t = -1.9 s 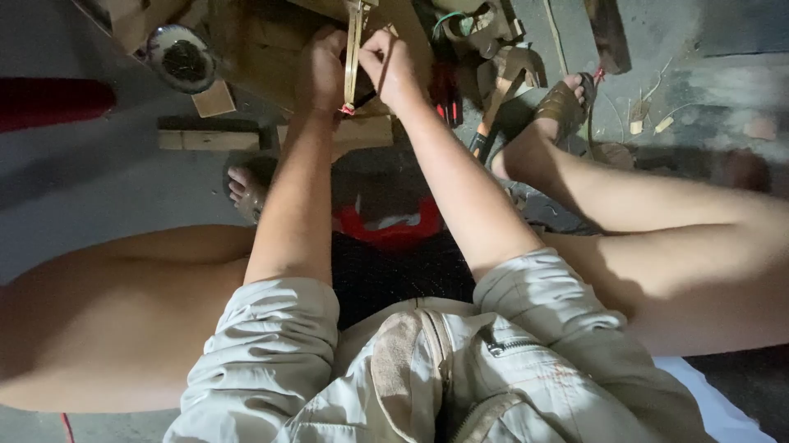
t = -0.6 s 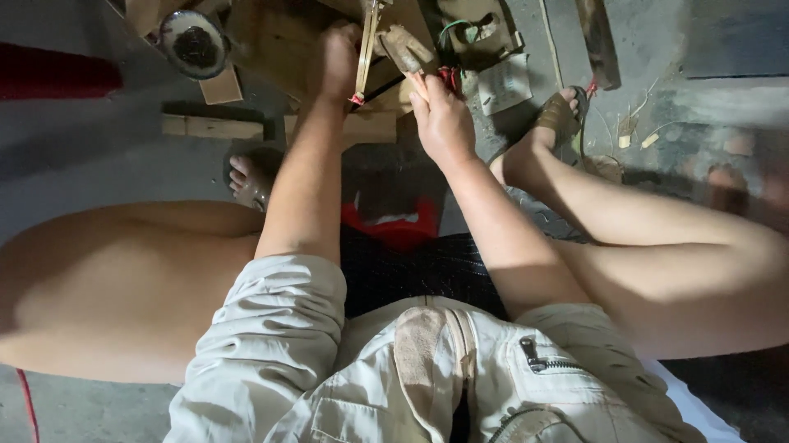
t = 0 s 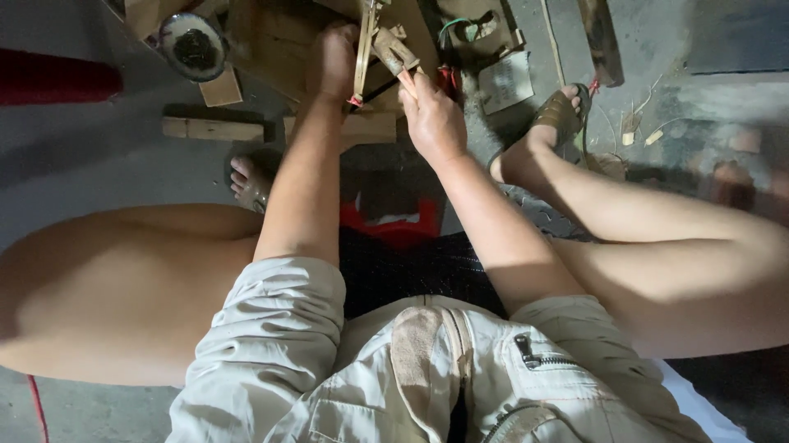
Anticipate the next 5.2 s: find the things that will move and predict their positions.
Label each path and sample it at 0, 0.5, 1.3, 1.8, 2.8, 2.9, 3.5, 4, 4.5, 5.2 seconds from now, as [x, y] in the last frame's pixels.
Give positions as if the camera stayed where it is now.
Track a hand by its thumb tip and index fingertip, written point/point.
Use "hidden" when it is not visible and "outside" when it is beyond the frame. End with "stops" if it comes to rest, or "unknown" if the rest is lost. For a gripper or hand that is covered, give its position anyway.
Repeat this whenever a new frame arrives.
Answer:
claw hammer with wooden handle and black grip: [407, 81] [415, 82] [416, 82] [410, 82] [459, 73] [471, 72] [443, 124] stops
wooden frame with bamboo hoop: [365, 43] [363, 42] [361, 43] [362, 49] [368, 40] [370, 37] [362, 42] [364, 48] [355, 45] [371, 10]
left hand: [352, 42]/[339, 47] [360, 35]/[363, 44] [346, 30]/[358, 45] [356, 49]/[359, 44] [356, 40]/[354, 51] [361, 46]/[355, 43] [360, 44]/[355, 62] [267, 55]/[250, 66] [267, 28]/[258, 24] [304, 31]/[311, 53]
right hand: [403, 93]/[413, 86] [406, 91]/[417, 79] [410, 90]/[418, 86] [406, 93]/[416, 87] [458, 88]/[462, 68] [472, 91]/[476, 68] [385, 55]/[337, 11] [394, 37]/[358, 11] [370, 22]/[352, 10] [386, 1]/outside

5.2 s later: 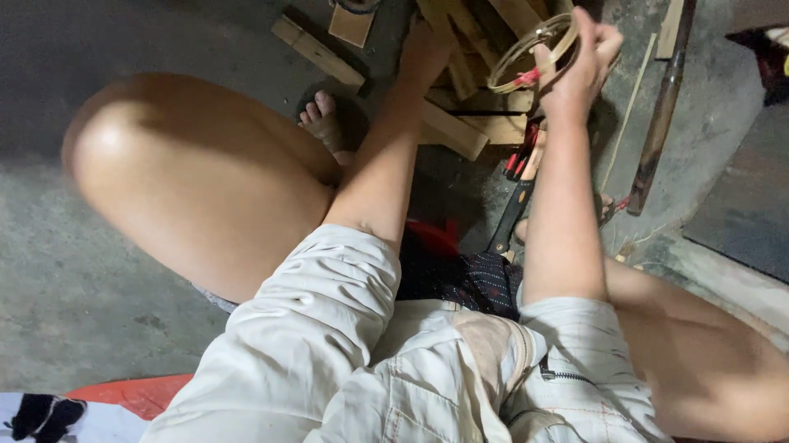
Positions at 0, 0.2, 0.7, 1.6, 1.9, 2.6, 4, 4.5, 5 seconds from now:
wooden frame with bamboo hoop: [524, 49] [528, 47] [557, 76] [536, 74] [535, 79] [530, 77] [535, 74] [533, 76] [520, 73]
left hand: [452, 28]/[446, 49] [450, 43]/[448, 47] [509, 67]/[515, 66] [435, 5]/[443, 34] [434, 22]/[436, 4] [479, 106]/[482, 95] [488, 88]/[475, 95] [483, 91]/[471, 96] [479, 87]/[482, 80]
right hand: [543, 51]/[580, 8] [533, 25]/outside [573, 63]/[624, 43] [571, 64]/[606, 42] [561, 63]/[605, 47] [551, 53]/[598, 42] [569, 82]/[594, 61] [545, 119]/[563, 108] [565, 91]/[563, 68]

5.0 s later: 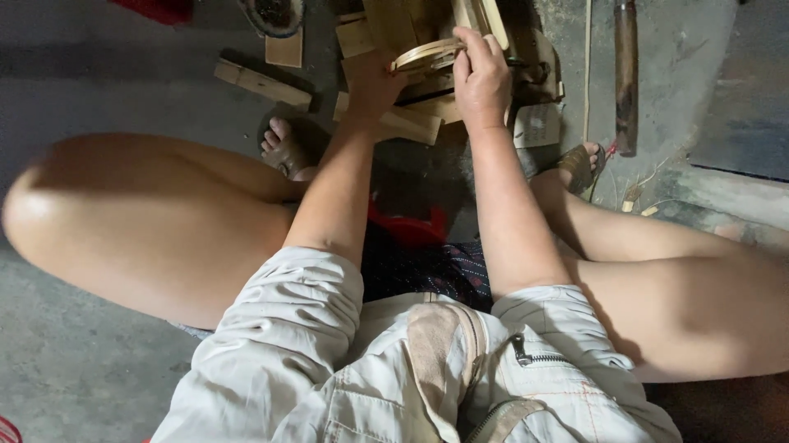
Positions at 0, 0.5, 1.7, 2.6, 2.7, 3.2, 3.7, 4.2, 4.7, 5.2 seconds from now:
left hand: [402, 72]/[405, 64] [408, 72]/[390, 77] [404, 73]/[394, 76] [406, 75]/[396, 83] [408, 73]/[403, 77] stops
right hand: [469, 51]/[456, 30] [501, 56]/[509, 50] [492, 56]/[496, 47] [501, 48]/[507, 32] [495, 49]/[502, 33] [497, 37]/[506, 31] [490, 34]/[498, 28] [489, 33]/[496, 29] [492, 35]/[500, 29] [487, 40]/[495, 32]

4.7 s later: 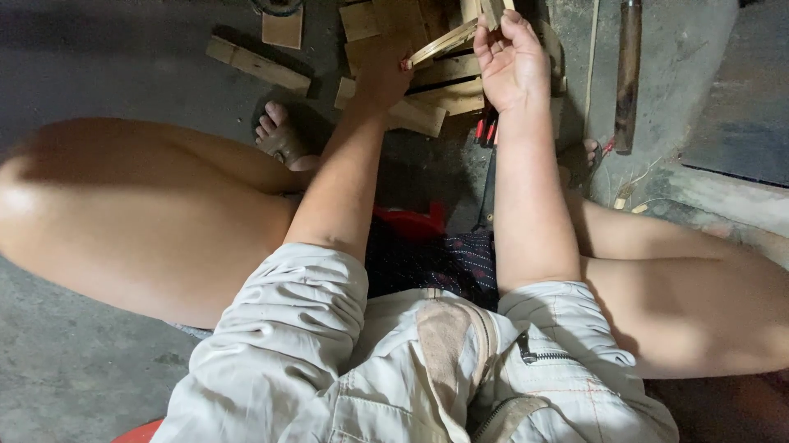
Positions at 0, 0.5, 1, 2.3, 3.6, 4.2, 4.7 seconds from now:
wooden frame with bamboo hoop: [444, 37] [440, 37] [442, 33] [432, 26] [435, 34] stops
left hand: [408, 62]/[406, 68] [405, 64]/[403, 68] [410, 59]/[397, 65] [410, 38]/[399, 48] [404, 54]/[407, 51] [401, 53]/[399, 58] [399, 54]/[404, 60]
right hand: [502, 21]/[510, 15] [496, 26]/[505, 18] [507, 25]/[503, 7] [419, 87]/[418, 81] [431, 72]/[424, 58] [422, 69]/[420, 56] [426, 48]/[413, 52]

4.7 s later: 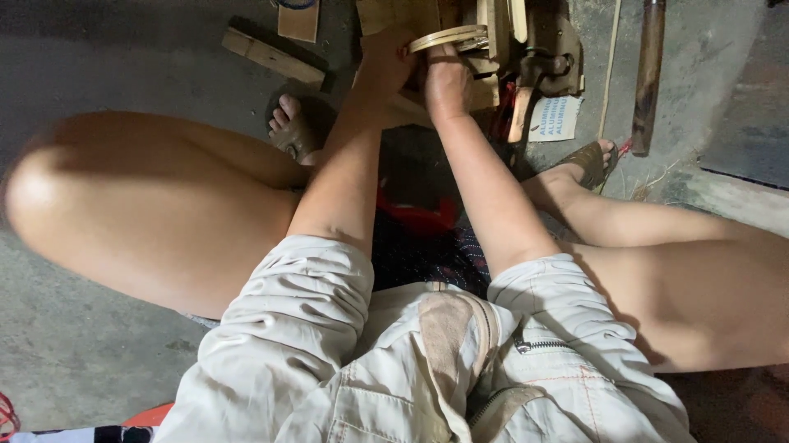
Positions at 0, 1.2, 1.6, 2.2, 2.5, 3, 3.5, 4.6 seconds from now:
left hand: [413, 52]/[417, 58] [414, 59]/[420, 37] [411, 64]/[423, 46] [414, 57]/[430, 49] [419, 62]/[420, 62] [401, 39]/[398, 35] [409, 65]/[404, 60] [424, 66]/[420, 65]
right hand: [440, 46]/[427, 50] [443, 43]/[430, 71] [439, 60]/[429, 43] [442, 57]/[439, 61] [444, 44]/[431, 68] [442, 58]/[431, 72] [434, 70]/[430, 81] [432, 65]/[439, 67]

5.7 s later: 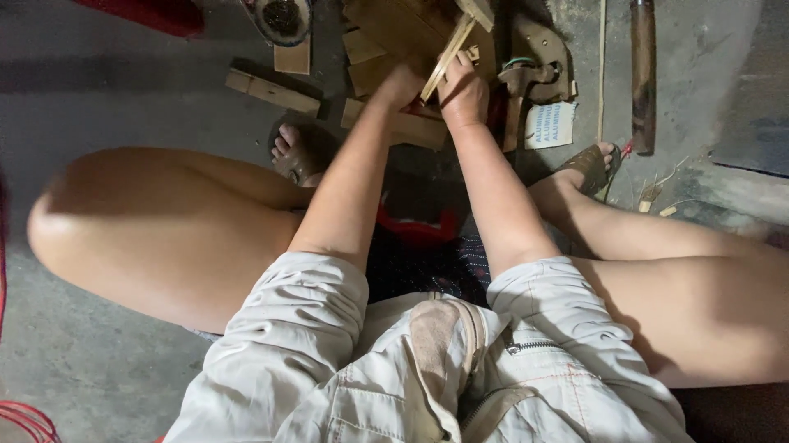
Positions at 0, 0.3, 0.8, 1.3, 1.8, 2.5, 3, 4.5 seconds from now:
left hand: [429, 89]/[425, 99] [432, 83]/[427, 78] [425, 80]/[421, 92] [431, 81]/[429, 96] [444, 73]/[435, 80] [428, 86]/[425, 97] [414, 63]/[418, 84] [416, 81]/[419, 93]
right hand: [442, 72]/[441, 65] [454, 77]/[452, 62] [474, 94]/[470, 95] [450, 140]/[451, 119] [414, 115]/[436, 106] [443, 89]/[430, 85] [427, 114]/[430, 97] [455, 83]/[451, 80]

